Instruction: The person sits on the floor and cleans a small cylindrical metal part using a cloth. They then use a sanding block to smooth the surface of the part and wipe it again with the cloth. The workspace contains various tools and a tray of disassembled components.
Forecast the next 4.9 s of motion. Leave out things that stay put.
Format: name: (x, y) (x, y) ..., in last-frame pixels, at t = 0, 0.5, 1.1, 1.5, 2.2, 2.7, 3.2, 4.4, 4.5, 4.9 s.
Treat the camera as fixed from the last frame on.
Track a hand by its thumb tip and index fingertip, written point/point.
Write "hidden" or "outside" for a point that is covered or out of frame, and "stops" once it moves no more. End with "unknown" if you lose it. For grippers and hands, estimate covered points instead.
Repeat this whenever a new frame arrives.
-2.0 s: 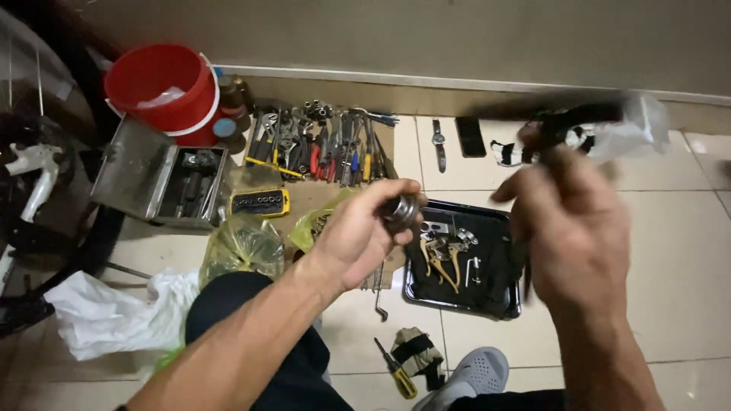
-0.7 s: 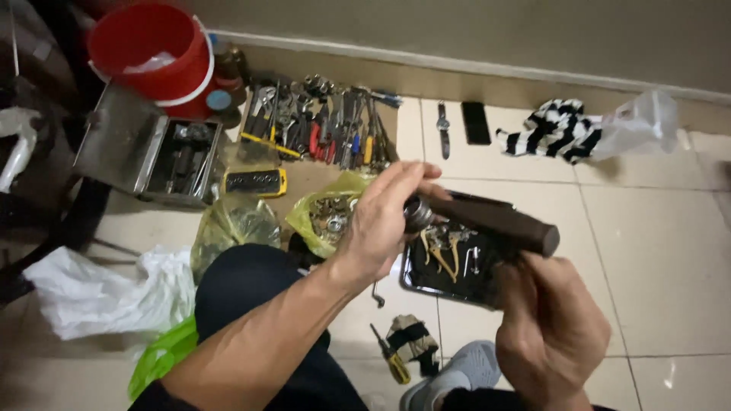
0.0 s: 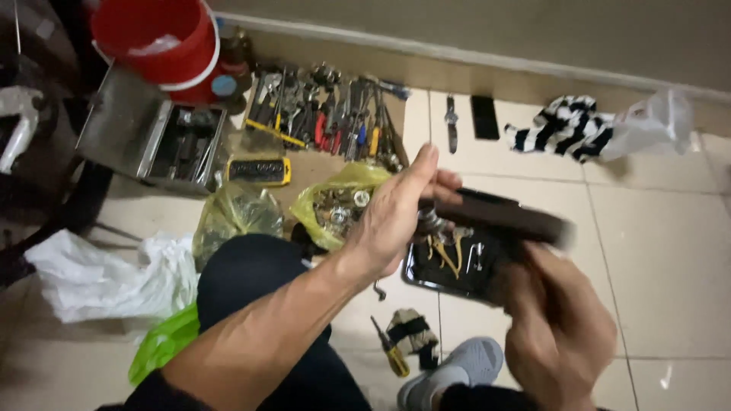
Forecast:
small cylindrical metal part: (426, 213) (429, 208) (422, 212) (450, 190) (433, 203) (438, 201) (436, 207) (452, 201) (450, 203) (443, 195)
dark rusty hammer: (505, 219) (519, 214) (478, 208) (532, 213) (491, 217) (511, 229) (497, 227) (513, 234) (515, 229) (529, 235)
left hand: (427, 151)/(462, 187) (434, 165)/(453, 183) (434, 172)/(456, 192) (449, 196)/(454, 171) (435, 172)/(452, 192) (438, 170)/(457, 192) (439, 168)/(461, 195) (440, 181)/(463, 190) (439, 180)/(461, 192) (428, 168)/(455, 185)
right hand: (520, 273)/(531, 252) (528, 269)/(539, 245) (503, 263)/(507, 236) (527, 250)/(512, 239) (491, 260)/(486, 240) (500, 270)/(497, 249) (497, 272)/(489, 250) (508, 275)/(489, 266) (509, 273)/(498, 254) (521, 277)/(518, 252)

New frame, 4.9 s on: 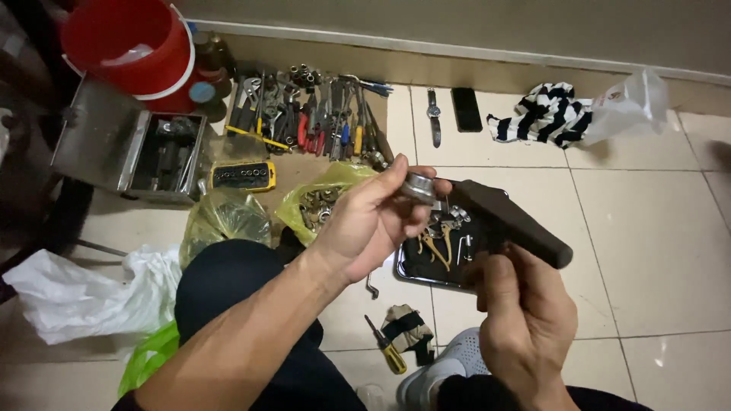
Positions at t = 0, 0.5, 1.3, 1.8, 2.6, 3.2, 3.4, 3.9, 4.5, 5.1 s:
small cylindrical metal part: (418, 187) (420, 180) (426, 192) (419, 190) (431, 194) (422, 192) (423, 196) (419, 194) (418, 208) (415, 213)
dark rusty hammer: (505, 221) (500, 214) (503, 220) (474, 218) (506, 209) (533, 223) (508, 222) (478, 220) (479, 214) (478, 228)
left hand: (401, 161)/(429, 176) (401, 158)/(435, 179) (405, 164)/(443, 179) (405, 162)/(434, 189) (414, 174)/(441, 177) (411, 169)/(431, 182) (414, 171)/(440, 184) (414, 167)/(438, 181) (408, 169)/(442, 193) (411, 175)/(444, 198)
right hand: (499, 263)/(496, 239) (496, 259)/(491, 240) (497, 262)/(491, 240) (475, 263)/(471, 244) (500, 255)/(499, 231) (513, 268)/(514, 251) (497, 267)/(500, 244) (473, 262)/(470, 241) (481, 262)/(482, 229) (478, 273)/(481, 253)

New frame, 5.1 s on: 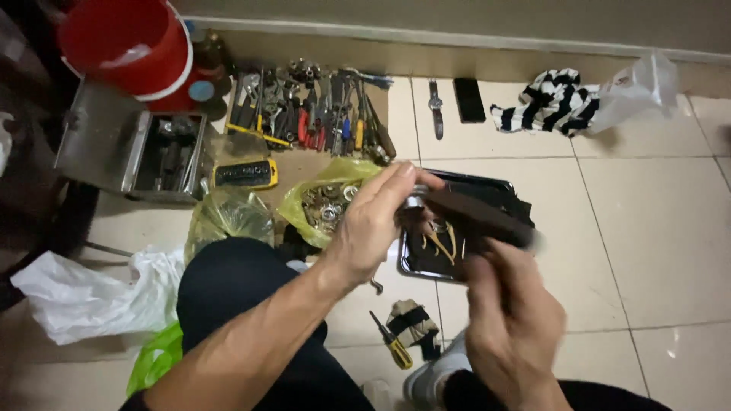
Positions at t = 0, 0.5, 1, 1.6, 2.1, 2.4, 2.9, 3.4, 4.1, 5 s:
small cylindrical metal part: (411, 207) (412, 212) (414, 215) (414, 201) (435, 210) (461, 227) (469, 248) (465, 246) (455, 252) (469, 248)
dark rusty hammer: (477, 219) (472, 220) (469, 228) (495, 241) (514, 202) (519, 207) (515, 219) (509, 220) stops
left hand: (406, 168)/(441, 189) (405, 167)/(443, 193) (407, 170)/(442, 201) (403, 164)/(440, 186) (424, 193)/(458, 178) (469, 255)/(471, 204) (475, 284)/(478, 223) (474, 280)/(475, 225) (474, 279)/(473, 221) (472, 286)/(477, 226)
right hand: (478, 266)/(480, 245) (474, 267)/(474, 243) (472, 269)/(471, 248) (483, 272)/(467, 273) (497, 239)/(486, 262) (478, 246)/(470, 239) (478, 257)/(479, 275) (475, 256)/(466, 259) (478, 251)/(476, 267) (490, 258)/(473, 266)

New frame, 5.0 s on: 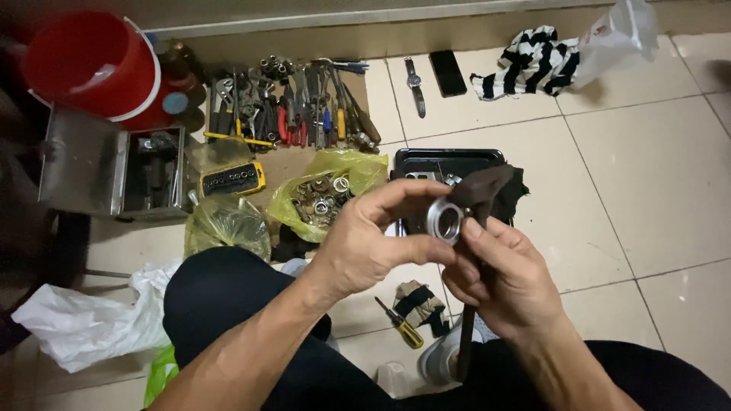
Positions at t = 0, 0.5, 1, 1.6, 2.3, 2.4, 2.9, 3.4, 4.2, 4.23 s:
small cylindrical metal part: (444, 220) (414, 185) (400, 187) (406, 188) (382, 202) (387, 206) (376, 209) (374, 213) (385, 206) (387, 205)
dark rusty hammer: (482, 192) (530, 178) (449, 222) (470, 215) (454, 212) (451, 213) (421, 222) (409, 230) (458, 221) (458, 218)
left hand: (448, 257)/(449, 196) (395, 182)/(422, 168) (376, 164)/(417, 176) (393, 171)/(418, 167) (375, 161)/(403, 187) (381, 168)/(404, 189) (343, 148)/(393, 191) (345, 146)/(392, 188) (391, 188)/(398, 188) (393, 188)/(400, 187)
right hand: (468, 227)/(453, 238) (508, 220)/(494, 210) (467, 261)/(459, 226) (478, 250)/(478, 221) (472, 244)/(456, 218) (466, 251)/(455, 219) (444, 256)/(428, 268) (444, 263)/(428, 285) (473, 255)/(455, 245) (473, 255)/(456, 238)

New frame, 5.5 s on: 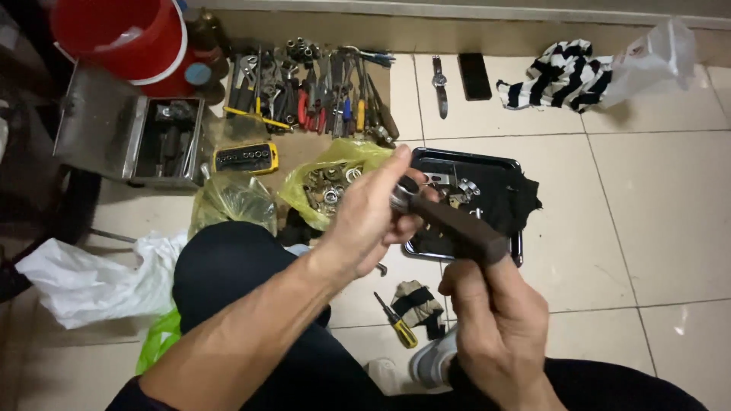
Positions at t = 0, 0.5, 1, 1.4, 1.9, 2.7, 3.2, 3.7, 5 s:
small cylindrical metal part: (403, 195) (397, 200) (405, 195) (379, 180) (370, 170) (390, 180) (400, 193) hidden hidden
dark rusty hammer: (458, 228) (450, 234) (430, 222) (401, 294) (392, 297) (395, 283) stops
dirty beige and black cloth: (418, 306) (418, 306) (418, 306) (418, 306) (418, 306) (414, 303) (441, 222) (423, 212) (463, 215)
left hand: (405, 154)/(425, 180) (394, 148)/(419, 194) (409, 176)/(417, 181) (379, 158)/(390, 170) (363, 148)/(379, 163) (379, 148)/(397, 177) (397, 168)/(400, 185) (422, 175)/(419, 205) (410, 231)/(425, 214)
right hand: (464, 266)/(444, 278) (455, 274)/(438, 283) (428, 232)/(433, 216) (382, 294)/(375, 290) (374, 282)/(367, 274) (422, 302)/(431, 293) (465, 229)/(467, 204) (420, 225)/(431, 192) (474, 221)/(469, 211)

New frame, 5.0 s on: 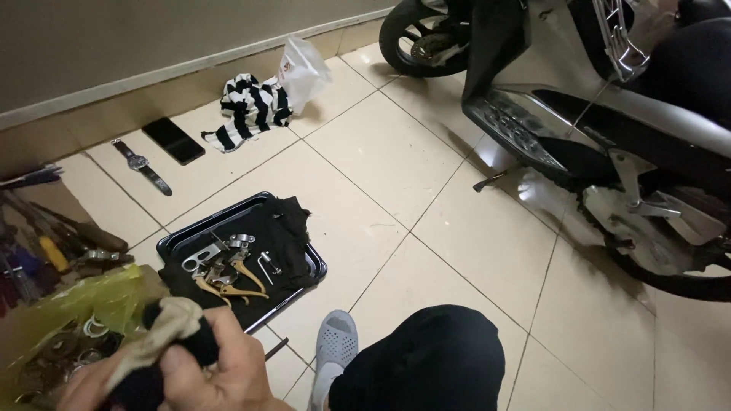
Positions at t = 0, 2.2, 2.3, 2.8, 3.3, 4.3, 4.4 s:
small cylindrical metal part: hidden hidden (172, 366) (134, 393) (133, 392) (170, 378) (172, 378)
dirty beige and black cloth: (166, 340) (184, 340) (216, 374) outside outside outside outside
left hand: (150, 379)/(156, 346) (168, 369)/(153, 339) (175, 372)/(159, 340) outside/(118, 359) outside/(87, 376) (188, 401)/(159, 376) (189, 401)/(166, 372)
right hand: (167, 350)/(167, 334) (189, 324)/(183, 297) (223, 321)/(202, 307) (181, 371)/(178, 340) (177, 377)/(174, 353) (196, 330)/(195, 319) (186, 333)/(183, 321)

